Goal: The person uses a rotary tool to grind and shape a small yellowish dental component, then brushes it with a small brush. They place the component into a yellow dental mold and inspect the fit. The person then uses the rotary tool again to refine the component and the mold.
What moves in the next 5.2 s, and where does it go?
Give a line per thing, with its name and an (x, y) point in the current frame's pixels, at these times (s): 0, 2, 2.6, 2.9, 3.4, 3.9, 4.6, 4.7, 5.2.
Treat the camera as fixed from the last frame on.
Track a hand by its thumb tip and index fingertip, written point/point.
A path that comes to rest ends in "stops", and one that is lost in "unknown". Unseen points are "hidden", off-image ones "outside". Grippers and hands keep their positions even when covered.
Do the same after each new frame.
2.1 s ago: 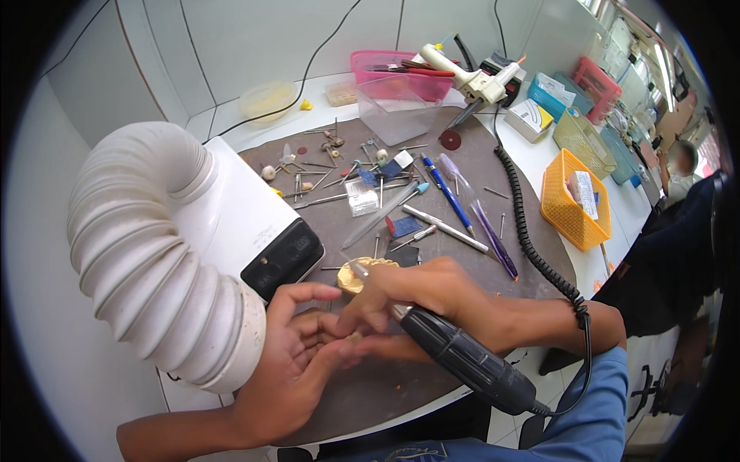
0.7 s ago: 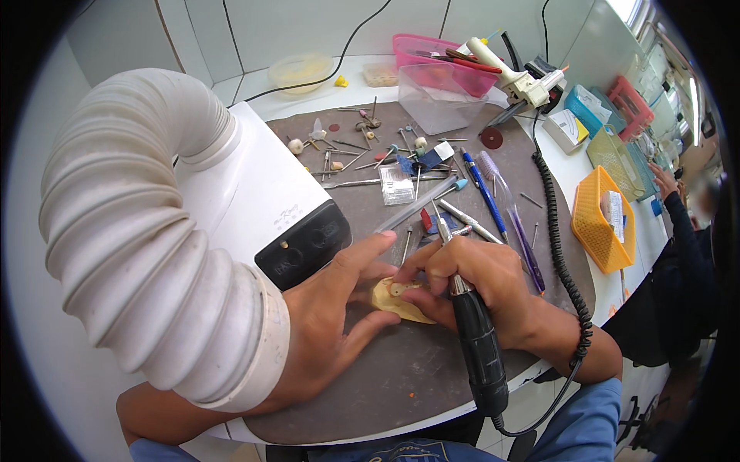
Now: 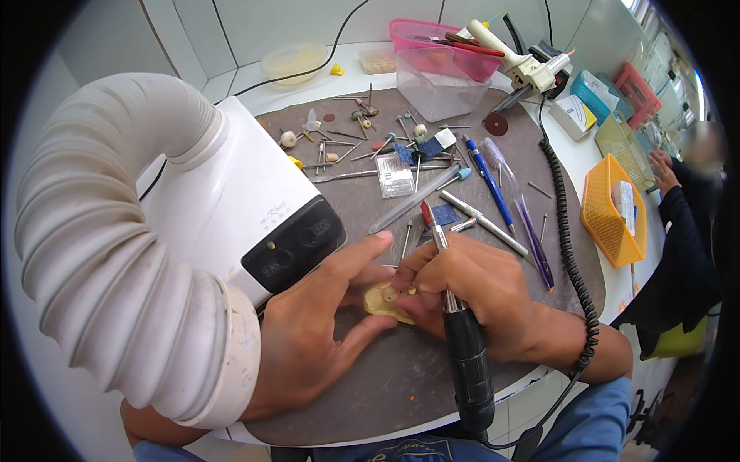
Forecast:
black and silver rotary handpiece: (466, 346) (477, 341) (472, 347) (491, 352) (492, 374) (503, 381) (496, 391) (496, 392) (489, 400)
yellow dental mold: (392, 303) (398, 301) (401, 303) (406, 307) (414, 309) (402, 298) stops
small yellowish dental crown piece: (392, 296) (393, 292) (398, 293) (401, 297) (372, 323) (341, 347) (336, 348) (338, 347) (341, 355)
left hand: (388, 328)/(383, 234) (386, 327)/(385, 245) (388, 328)/(387, 247) (386, 323)/(385, 255) (372, 331)/(373, 301) (330, 362)/(327, 335) (338, 361)/(326, 337) (338, 361)/(327, 339) (339, 365)/(330, 345)
right hand: (409, 309)/(422, 287) (404, 305)/(423, 282) (405, 303)/(424, 284) (413, 306)/(442, 293) (402, 337)/(423, 311) (390, 374)/(393, 348) (384, 378)/(401, 350) (381, 378)/(400, 352) (374, 378)/(394, 361)

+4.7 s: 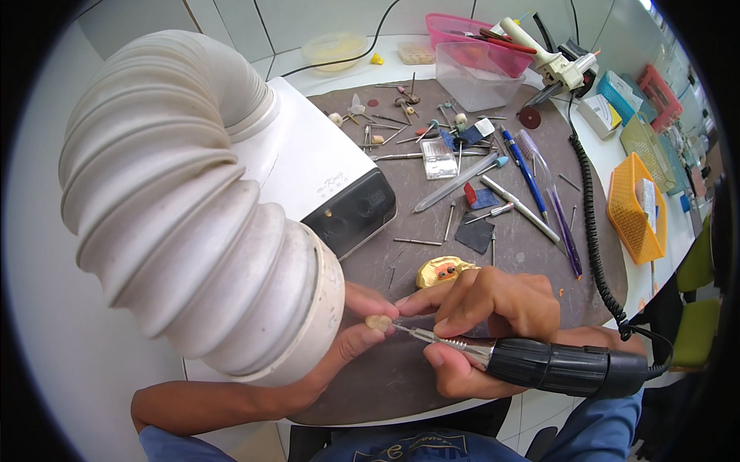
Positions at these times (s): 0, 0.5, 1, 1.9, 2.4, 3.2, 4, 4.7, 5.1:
black and silver rotary handpiece: (534, 363) (527, 372) (523, 377) (540, 365) (522, 383) (520, 387) (540, 379) (523, 385) (523, 387)
left hand: (378, 337)/(370, 313) (378, 341)/(372, 319) (379, 342)/(371, 319) (379, 336)/(372, 310) (379, 342)/(373, 318) (381, 341)/(374, 317) (380, 336)/(371, 310) (384, 342)/(380, 319) (385, 345)/(382, 322)
right hand: (425, 350)/(447, 322) (417, 351)/(439, 332) (416, 351)/(435, 336) (433, 347)/(448, 325) (417, 353)/(435, 333) (418, 356)/(435, 336) (427, 359)/(447, 333) (419, 358)/(434, 332) (419, 361)/(435, 336)

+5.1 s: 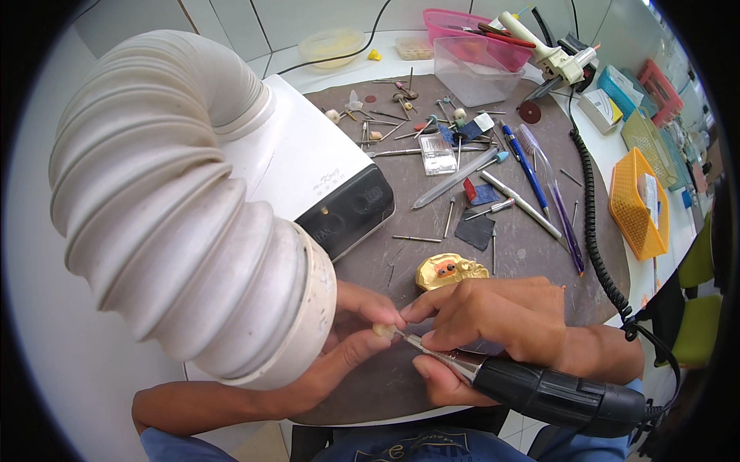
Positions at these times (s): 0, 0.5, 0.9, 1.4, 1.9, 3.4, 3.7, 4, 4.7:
black and silver rotary handpiece: (525, 387) (529, 385) (524, 391) (525, 393) (545, 390) (523, 393) (523, 393) (522, 397) (520, 398)
right hand: (419, 361)/(435, 335) (419, 359)/(438, 339) (417, 361)/(437, 341) (421, 364)/(439, 343) (431, 366)/(451, 344) (416, 364)/(434, 343) (414, 364)/(433, 343) (416, 363)/(440, 346) (416, 366)/(442, 346)

